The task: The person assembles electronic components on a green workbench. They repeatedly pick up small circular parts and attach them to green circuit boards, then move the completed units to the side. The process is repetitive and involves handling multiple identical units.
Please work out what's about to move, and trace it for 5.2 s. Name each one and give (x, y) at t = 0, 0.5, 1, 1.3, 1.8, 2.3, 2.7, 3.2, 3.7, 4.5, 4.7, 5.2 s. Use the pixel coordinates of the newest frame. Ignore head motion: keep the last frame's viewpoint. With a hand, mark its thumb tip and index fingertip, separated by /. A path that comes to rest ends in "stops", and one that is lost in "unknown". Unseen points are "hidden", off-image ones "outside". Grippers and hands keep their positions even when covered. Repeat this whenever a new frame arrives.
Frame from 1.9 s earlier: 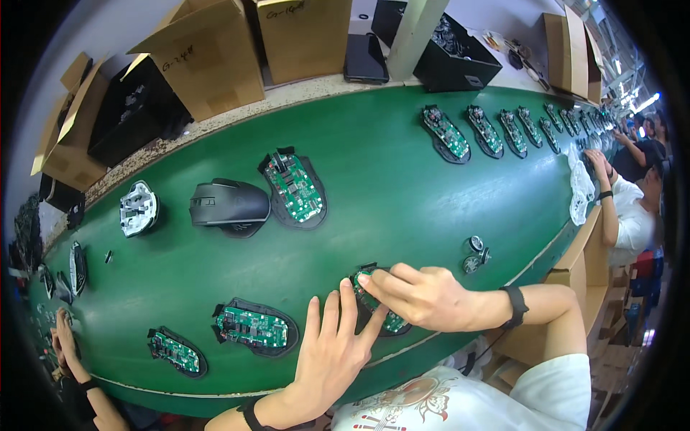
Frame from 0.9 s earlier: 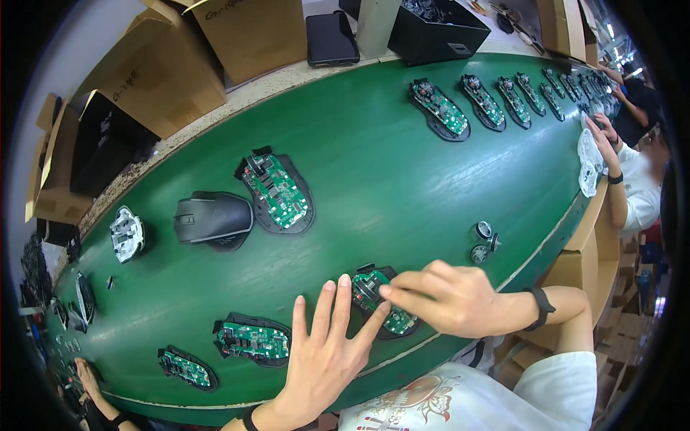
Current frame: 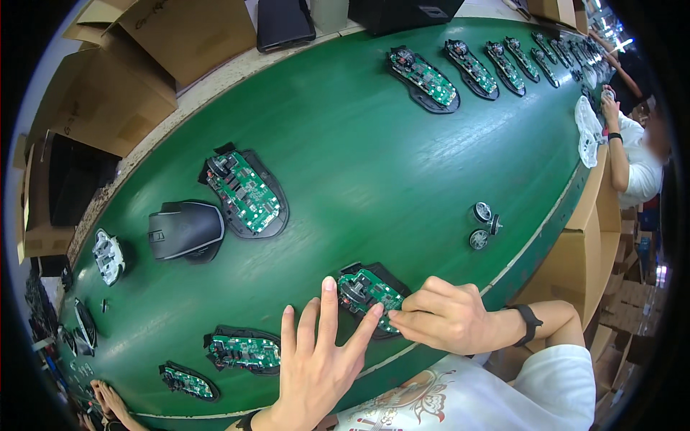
mouse base with green circuit board: (374, 300) (373, 297) (372, 291) (345, 150) (330, 111) stops
mouse base with green circuit board: (246, 350) (246, 350) (246, 350) (246, 350) (250, 351) (309, 325) (325, 328) (325, 326) (321, 325) (312, 334) (313, 334) (318, 331)
black and silver scroll wheel: (354, 294) (352, 292) (348, 284) (319, 124) (308, 87) stops
black and silver scroll wheel: (479, 239) (479, 239) (479, 239) (479, 239) (381, 277) (355, 309) (316, 324) (306, 318) (308, 324) (295, 334) stops
black and silver scroll wheel: (495, 224) (495, 224) (495, 224) (495, 224) (445, 250) (371, 281) (371, 278) (370, 274) stops
black and silver scroll wheel: (482, 212) (482, 212) (482, 212) (482, 212) (376, 264) (347, 286) hidden hidden hidden (353, 312) stops
left hand: (349, 341)/(380, 305) (351, 344)/(378, 304) (341, 327)/(369, 295) (308, 175)/(337, 151) (274, 365)/(261, 319) (320, 361)/(326, 329) (318, 355)/(332, 327) (321, 355)/(331, 321) (316, 351)/(328, 321) (303, 368)/(323, 338) (305, 367)/(323, 337) (307, 356)/(325, 330)
right hand: (397, 322)/(397, 315) (404, 318)/(404, 309) (475, 245)/(481, 216) (469, 245)/(484, 178) (380, 292)/(362, 250) (359, 297)/(338, 266) (336, 322)/(300, 309) (332, 314)/(298, 305) (350, 322)/(309, 311) (356, 349)/(348, 344) (356, 348)/(346, 342) (353, 353)/(345, 336)

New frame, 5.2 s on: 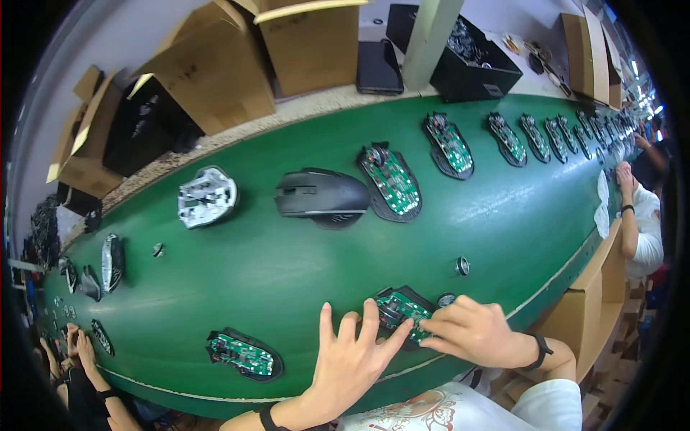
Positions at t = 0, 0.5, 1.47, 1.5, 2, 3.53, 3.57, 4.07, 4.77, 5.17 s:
mouse base with green circuit board: (406, 316) (265, 281) (250, 243) stops
mouse base with green circuit board: (245, 354) (245, 354) (300, 335) (313, 331) (352, 329) (345, 339) (344, 339) (347, 340) (210, 279) (199, 271)
black and silver scroll wheel: (387, 315) (245, 262) (237, 221) stops
black and silver scroll wheel: (463, 266) (458, 267) (416, 315) (411, 318) (348, 322) (327, 333) (326, 332) (330, 332) (195, 263) (187, 253)
black and silver scroll wheel: (446, 300) (446, 300) (446, 300) (446, 300) (446, 300) (446, 300) (446, 300) (446, 300) (455, 278) (454, 263)
left hand: (376, 346)/(407, 318) (264, 296)/(257, 277) (311, 370)/(314, 335) (317, 365)/(327, 332) (341, 365)/(355, 332) (324, 368)/(345, 342) (322, 367)/(344, 343) (332, 374)/(347, 346) (214, 294)/(208, 274) (183, 259)/(182, 232)
right hand: (426, 342)/(426, 323) (467, 281)/(462, 260) (427, 325)/(405, 298) (421, 330)/(399, 304) (349, 331)/(344, 312) (376, 352)/(367, 339) (374, 356)/(368, 344) (366, 361)/(360, 353) (464, 287)/(455, 268) (467, 272)/(458, 256)

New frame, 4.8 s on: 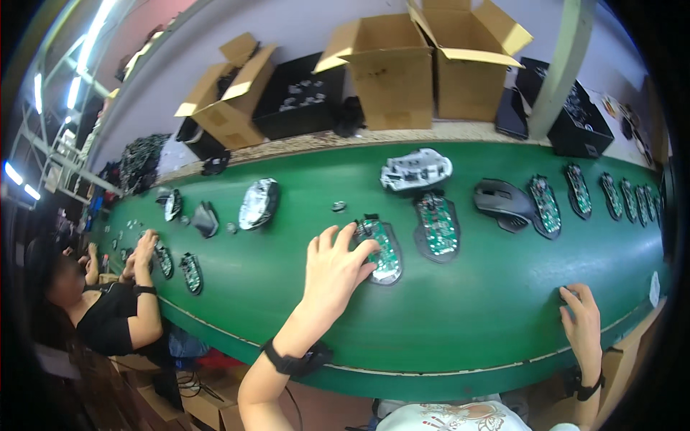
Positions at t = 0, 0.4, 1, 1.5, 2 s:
mouse base with green circuit board: (378, 250) (370, 240) (360, 239) stops
black and silver scroll wheel: (368, 231) (364, 220) (342, 226) stops
black and silver scroll wheel: (565, 300) (565, 287) (567, 296) (474, 307) (320, 273)
left hand: (370, 266)/(374, 245) (347, 225)/(361, 200) (307, 260)/(302, 241) (247, 257)/(231, 234) (287, 303)/(267, 269)
right hand: (566, 311)/(565, 292) (568, 300)/(567, 284) (567, 299)/(566, 285) (478, 324)/(475, 306) (330, 296)/(326, 265)

